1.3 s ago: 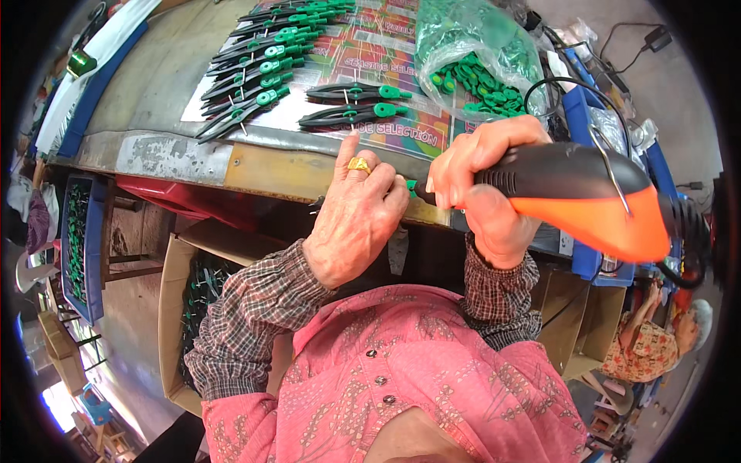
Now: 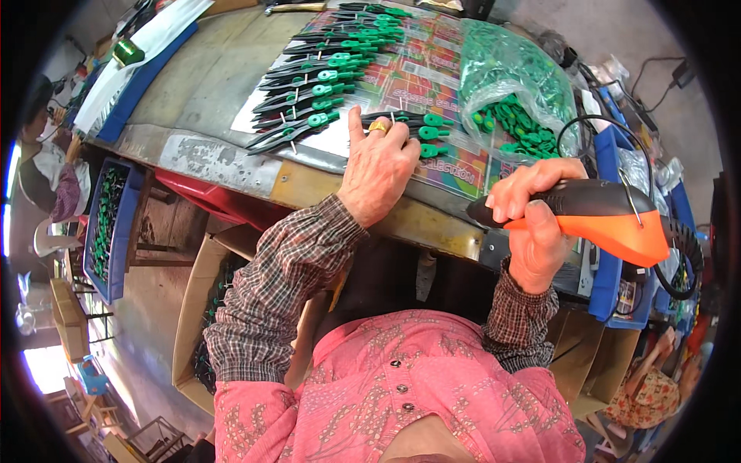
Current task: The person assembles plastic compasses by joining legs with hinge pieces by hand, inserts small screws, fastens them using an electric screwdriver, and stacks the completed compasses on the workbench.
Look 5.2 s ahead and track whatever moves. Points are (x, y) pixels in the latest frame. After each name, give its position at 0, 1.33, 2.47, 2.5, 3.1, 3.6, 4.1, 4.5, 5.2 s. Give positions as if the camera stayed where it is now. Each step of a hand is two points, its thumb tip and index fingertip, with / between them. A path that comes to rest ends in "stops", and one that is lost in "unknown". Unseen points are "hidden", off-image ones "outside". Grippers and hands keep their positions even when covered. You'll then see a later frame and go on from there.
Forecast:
orange and black electric screwdriver: (585, 215) (588, 239) (575, 238) (573, 238) (569, 225) (573, 216) (574, 209) (597, 244) (581, 229)
black compass with green hinge: (292, 132) (381, 183) (430, 234) (430, 234) (432, 234) (431, 235) (430, 235) (411, 189) (399, 137)
left hand: (410, 159)/(413, 149) (376, 199)/(383, 182) (422, 243)/(431, 235) (423, 244)/(435, 232) (423, 241)/(429, 237) (426, 245)/(427, 243) (424, 242)/(426, 238) (405, 198)/(410, 194) (380, 121)/(385, 108)
right hand: (525, 206)/(544, 179) (542, 235)/(546, 197) (507, 238)/(529, 194) (507, 237)/(529, 194) (508, 227)/(513, 189) (476, 219)/(496, 188) (476, 216)/(496, 186) (547, 246)/(546, 195) (528, 231)/(542, 193)

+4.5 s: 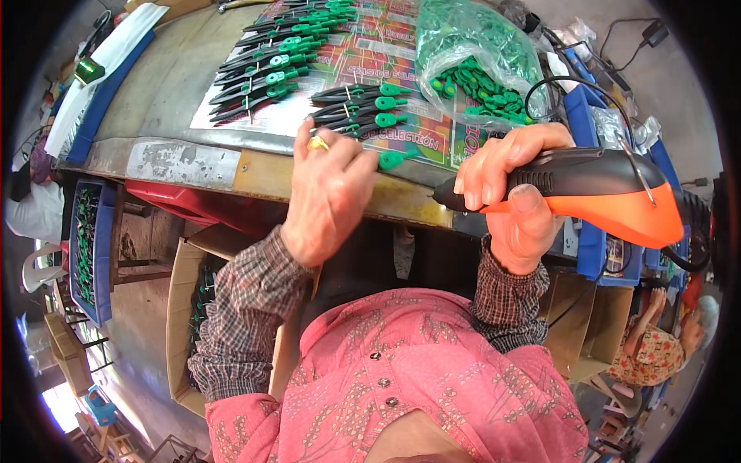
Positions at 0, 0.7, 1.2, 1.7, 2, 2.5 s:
orange and black electric screwdriver: (579, 191) (559, 179) (548, 166) (555, 175) (563, 185) (558, 204)
black compass with green hinge: (370, 161) (353, 110) stops
black compass with green hinge: hidden hidden (275, 36) (268, 40) (312, 90) (390, 204)
left hand: (367, 173)/(371, 167) (334, 98)/(338, 85) (269, 57)/(276, 49) (269, 58)/(269, 46) (306, 106)/(307, 92) (384, 218)/(397, 197)
right hand: (521, 197)/(514, 145) (498, 185)/(510, 146) (480, 176)/(495, 140) (483, 180)/(503, 143) (515, 188)/(512, 143) (504, 209)/(497, 155)

